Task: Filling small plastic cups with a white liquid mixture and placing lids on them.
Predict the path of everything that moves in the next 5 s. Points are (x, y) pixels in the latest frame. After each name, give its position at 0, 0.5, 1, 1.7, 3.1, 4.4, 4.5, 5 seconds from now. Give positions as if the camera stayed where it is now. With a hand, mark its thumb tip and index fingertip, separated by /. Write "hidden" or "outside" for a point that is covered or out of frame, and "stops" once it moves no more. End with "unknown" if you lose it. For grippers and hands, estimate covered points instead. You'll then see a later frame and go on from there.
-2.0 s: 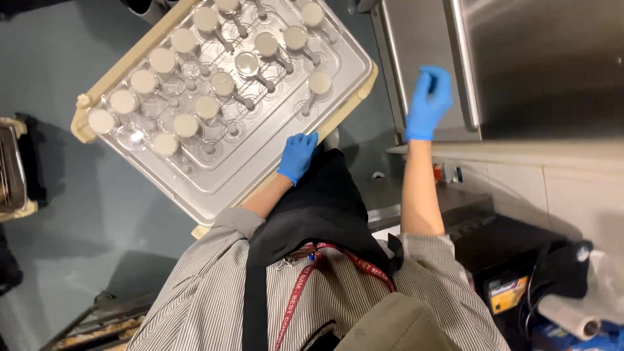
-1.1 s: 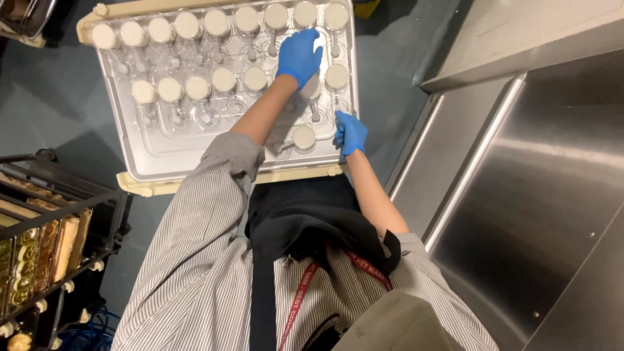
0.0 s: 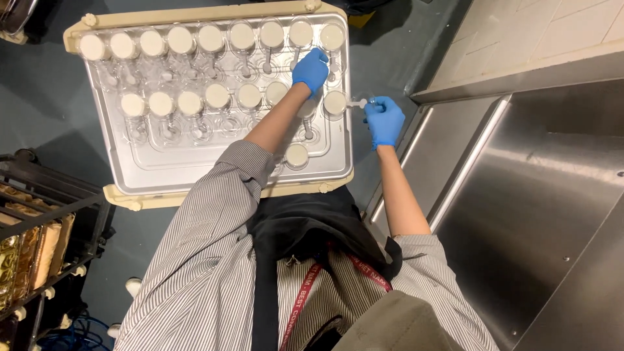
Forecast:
clear stemmed cup of white mixture: (334, 102) (327, 87) (331, 66) stops
clear stemmed cup of white mixture: (306, 107) (306, 107) (306, 107) (306, 107) (305, 94) (310, 69) stops
left hand: (322, 62)/(323, 59) (320, 50)/(323, 46) (308, 48)/(307, 38) (270, 65)/(264, 57) (292, 51)/(289, 44) (258, 57)/(245, 46) (257, 55)/(248, 46) (268, 61)/(263, 51)
right hand: (368, 103)/(370, 102) (353, 75)/(356, 71) (338, 47)/(342, 41) (327, 97)/(337, 92) (307, 73)/(308, 66) (293, 116)/(303, 111) (283, 123)/(298, 119) (302, 111)/(309, 111)

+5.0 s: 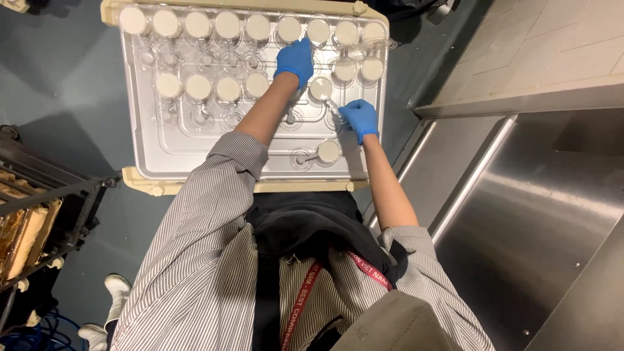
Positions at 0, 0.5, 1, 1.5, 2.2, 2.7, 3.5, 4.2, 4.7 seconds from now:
clear stemmed cup of white mixture: (321, 89) (323, 93) (322, 101) (316, 90) (311, 69) stops
left hand: (309, 56)/(305, 45) (310, 65)/(308, 51) (303, 70)/(309, 56) (312, 54)/(305, 47) (268, 72)/(262, 60) (272, 54)/(267, 43) (303, 77)/(307, 33) (299, 72)/(297, 24) (276, 56)/(271, 49)
right hand: (339, 108)/(345, 109) (352, 85)/(352, 72) (344, 85)/(344, 74) (324, 73)/(327, 66) (314, 50)/(322, 37) (287, 119)/(302, 115) (293, 118)/(301, 119) (295, 119)/(303, 115) (318, 103)/(320, 91)

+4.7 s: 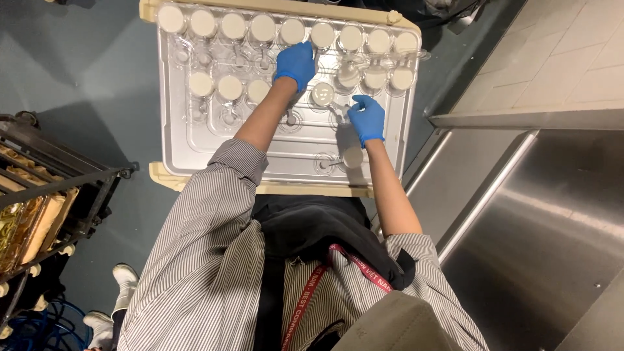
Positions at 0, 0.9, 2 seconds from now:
clear stemmed cup of white mixture: (322, 95) (317, 107) (323, 73)
left hand: (312, 61)/(308, 54) (311, 52)/(312, 50) (321, 85)/(311, 61)
right hand: (351, 110)/(354, 97) (331, 81)/(330, 72) (338, 89)/(345, 80)

